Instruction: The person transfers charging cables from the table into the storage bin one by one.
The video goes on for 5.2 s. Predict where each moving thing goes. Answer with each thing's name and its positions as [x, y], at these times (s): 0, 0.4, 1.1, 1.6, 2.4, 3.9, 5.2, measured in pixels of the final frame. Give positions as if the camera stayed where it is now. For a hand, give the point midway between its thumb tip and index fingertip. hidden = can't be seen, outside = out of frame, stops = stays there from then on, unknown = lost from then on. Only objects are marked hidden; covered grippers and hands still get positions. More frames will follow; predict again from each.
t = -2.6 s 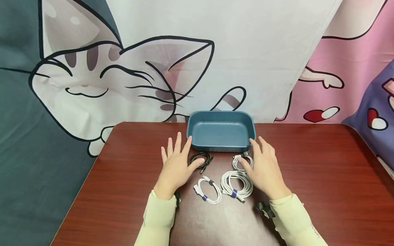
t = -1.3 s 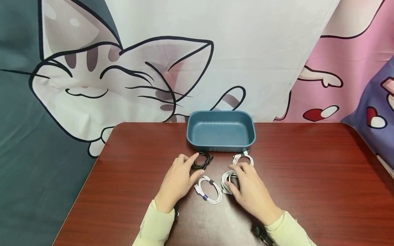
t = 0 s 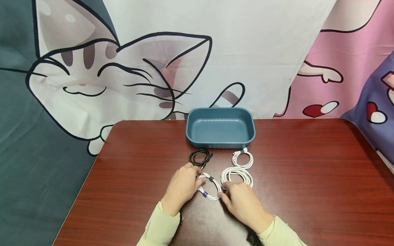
thin white cable coil with blue and black ties: [209, 187] [209, 187] [209, 189] [208, 188] [208, 183] [209, 171] [209, 160]
left hand: [202, 179] [203, 179] [200, 178] [201, 177] [199, 176] [196, 167] [197, 156]
right hand: [220, 193] [220, 194] [218, 197] [217, 195] [218, 187] [219, 170] [219, 158]

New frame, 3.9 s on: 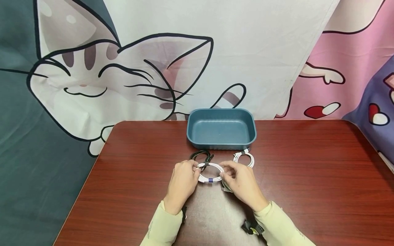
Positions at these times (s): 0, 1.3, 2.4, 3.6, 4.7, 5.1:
thin white cable coil with blue and black ties: [210, 172] [210, 161] [208, 149] [208, 136] [209, 133] [209, 133]
left hand: [197, 168] [198, 157] [196, 145] [197, 131] stops
right hand: [220, 171] [220, 159] [218, 147] [218, 135] [217, 129] [217, 129]

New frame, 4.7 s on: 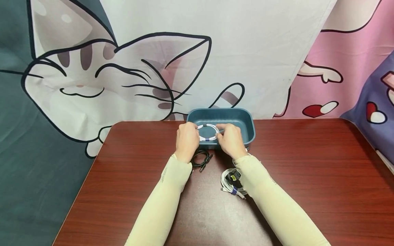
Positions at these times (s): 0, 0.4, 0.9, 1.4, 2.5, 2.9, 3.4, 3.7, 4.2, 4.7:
left hand: [196, 132] [195, 130] [200, 128] [201, 132] [200, 130] [199, 128] [198, 129] [202, 130] [204, 141] [205, 150]
right hand: [216, 129] [215, 129] [216, 134] [215, 138] [215, 136] [218, 134] [223, 133] [227, 137] [236, 146] [240, 159]

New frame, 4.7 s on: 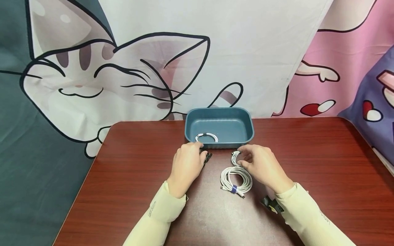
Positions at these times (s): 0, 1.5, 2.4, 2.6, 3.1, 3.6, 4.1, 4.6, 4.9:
left hand: [205, 149] [222, 171] [228, 180] [228, 180] [225, 180] [226, 179] [226, 179] [225, 179] [223, 177]
right hand: [239, 157] [245, 177] [245, 178] [245, 178] [245, 178] [245, 179] [245, 179] [245, 176] [245, 175]

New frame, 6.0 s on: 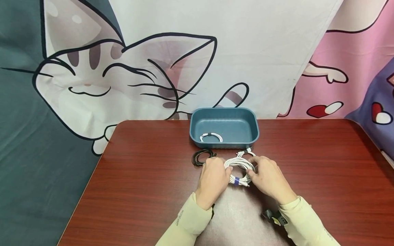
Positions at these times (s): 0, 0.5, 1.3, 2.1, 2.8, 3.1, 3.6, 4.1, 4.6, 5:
large white cable coil with blue tie: [239, 172] [238, 168] [239, 163] [238, 156] [239, 150] [239, 147] [239, 141] [240, 135] [239, 130] [239, 129]
left hand: [229, 172] [228, 168] [229, 162] [229, 154] [229, 150] [229, 147] [229, 142] [230, 135] [230, 131] [230, 129]
right hand: [249, 169] [248, 164] [250, 158] [249, 151] [249, 145] [250, 142] [250, 136] [251, 130] [249, 126] [249, 125]

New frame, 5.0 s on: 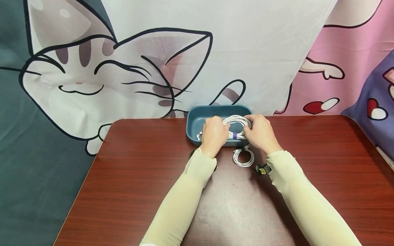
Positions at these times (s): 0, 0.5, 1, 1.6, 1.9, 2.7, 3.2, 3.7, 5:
large white cable coil with blue tie: [236, 127] [233, 129] [232, 131] [232, 133] stops
left hand: [227, 127] [225, 127] [224, 129] [221, 130] [221, 130] [222, 132] [223, 125] [218, 125] [197, 145]
right hand: [246, 123] [244, 123] [241, 126] [240, 131] [241, 133] [242, 135] [240, 130] [235, 130] [220, 149]

